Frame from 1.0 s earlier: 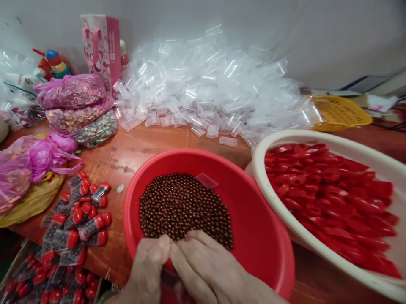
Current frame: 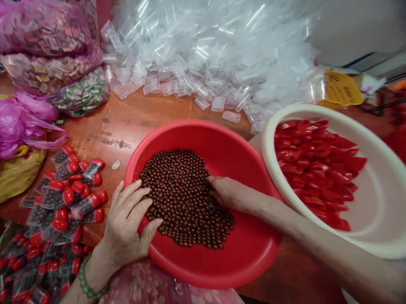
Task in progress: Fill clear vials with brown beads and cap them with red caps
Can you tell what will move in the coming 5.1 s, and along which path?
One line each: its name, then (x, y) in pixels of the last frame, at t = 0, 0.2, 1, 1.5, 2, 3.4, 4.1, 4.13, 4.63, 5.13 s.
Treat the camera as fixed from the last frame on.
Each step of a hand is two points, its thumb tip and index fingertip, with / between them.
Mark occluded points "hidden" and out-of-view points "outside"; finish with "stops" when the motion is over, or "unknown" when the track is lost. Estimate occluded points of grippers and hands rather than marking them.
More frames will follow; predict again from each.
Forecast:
clear plastic vial: (208, 203) (207, 211) (185, 231) (175, 222) hidden (194, 228) (181, 217) (178, 213) (173, 206) (173, 211)
left hand: (158, 217)/(156, 202) (158, 218)/(156, 205) (167, 222)/(166, 208) (143, 215)/(159, 205) (147, 213)/(159, 208) (196, 230)/(201, 211) (188, 218)/(189, 209) (187, 216)/(187, 208) (184, 212)/(185, 202) (198, 225)/(189, 207)

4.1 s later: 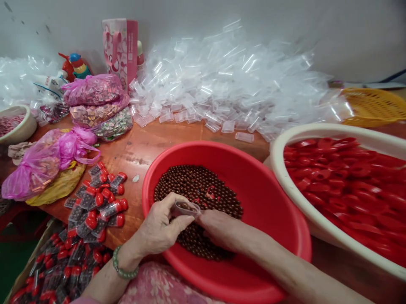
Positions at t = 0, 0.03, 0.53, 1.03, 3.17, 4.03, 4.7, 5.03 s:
clear plastic vial: (185, 210) (184, 208) (182, 204) (180, 204) (196, 210) (210, 216) (187, 202) (194, 214)
red vial cap: hidden hidden hidden hidden hidden (332, 207) (229, 221) (220, 225)
left hand: (193, 215)/(195, 210) (192, 214)/(194, 209) (190, 211)/(192, 204) (197, 214)/(194, 207) (204, 212)/(209, 202) (232, 225)/(227, 213) (215, 209)/(206, 202) (228, 232)/(218, 221)
right hand: (206, 229)/(195, 228) (206, 229)/(196, 229) (202, 193)/(199, 192) (192, 202)/(183, 196) unknown

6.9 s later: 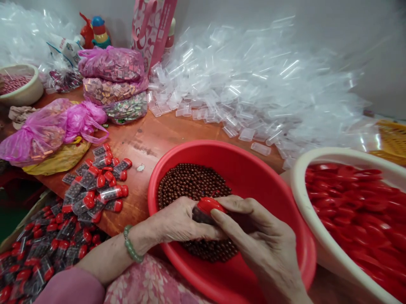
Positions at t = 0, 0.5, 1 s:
red vial cap: (210, 205) (204, 205) (201, 201)
left hand: (241, 241)/(237, 235) (231, 232)/(208, 231) (237, 230)/(216, 226)
right hand: (214, 212)/(215, 210) (199, 233)/(204, 204) (194, 222)/(197, 193)

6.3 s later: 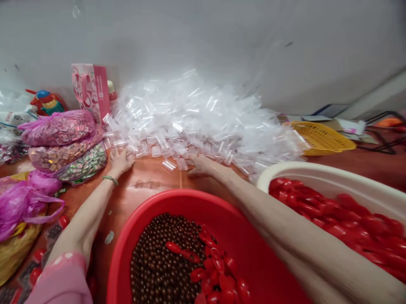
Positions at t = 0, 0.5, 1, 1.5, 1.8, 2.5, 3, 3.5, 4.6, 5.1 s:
clear plastic vial: (182, 164) (172, 180) (170, 186) (175, 234) (171, 241) (165, 255) (161, 262) (161, 289) (159, 288) (154, 295)
left hand: (135, 161)/(128, 149) (159, 180)/(164, 176) (166, 193)/(171, 178) (186, 257)/(181, 224) (188, 263)/(182, 226) unknown
right hand: (184, 169)/(184, 164) (174, 179)/(173, 174) (176, 196)/(172, 187) (184, 253)/(168, 233) (178, 258)/(166, 248) (182, 236)/(184, 229) (166, 271)/(154, 263) outside outside (180, 273)/(179, 268)

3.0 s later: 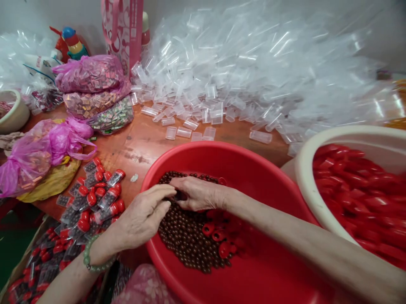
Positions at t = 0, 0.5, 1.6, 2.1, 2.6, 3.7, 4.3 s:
clear plastic vial: (178, 196) (186, 200) (181, 202) (180, 202) (179, 197) (174, 191) (174, 190)
red vial cap: hidden hidden hidden hidden hidden (192, 225) (184, 220)
left hand: (172, 204)/(182, 194) (194, 214)/(201, 188) (194, 211)/(193, 210) (196, 210)/(195, 202) (197, 222)/(195, 196) (192, 205)/(185, 189) (191, 204)/(188, 189)
right hand: (182, 201)/(172, 196) (193, 214)/(175, 208) (190, 208)/(204, 207) (197, 200)/(195, 199) (199, 207)/(195, 211) (188, 200)/(184, 190) (186, 201)/(186, 187)

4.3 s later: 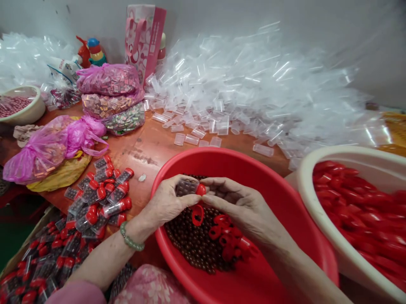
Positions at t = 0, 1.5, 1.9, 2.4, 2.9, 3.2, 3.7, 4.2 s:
clear plastic vial: (187, 187) (182, 184) (193, 194) (191, 197) (196, 202) (194, 197) (188, 195) (186, 193)
red vial cap: (201, 190) hidden (214, 180) (202, 191) (208, 200) (212, 198) (195, 190) (189, 183)
left hand: (205, 199)/(201, 186) (190, 187)/(193, 176) (209, 202)/(205, 198) (217, 209)/(204, 207) (211, 215)/(205, 212) (210, 209)/(208, 204) (219, 209)/(220, 203) (208, 199)/(203, 206)
right hand: (201, 195)/(199, 185) (194, 189)/(188, 175) (215, 181)/(206, 170) (206, 196)/(197, 189) (212, 202)/(198, 197) (220, 199)/(207, 191) (199, 194)/(191, 187) (178, 215)/(186, 177)

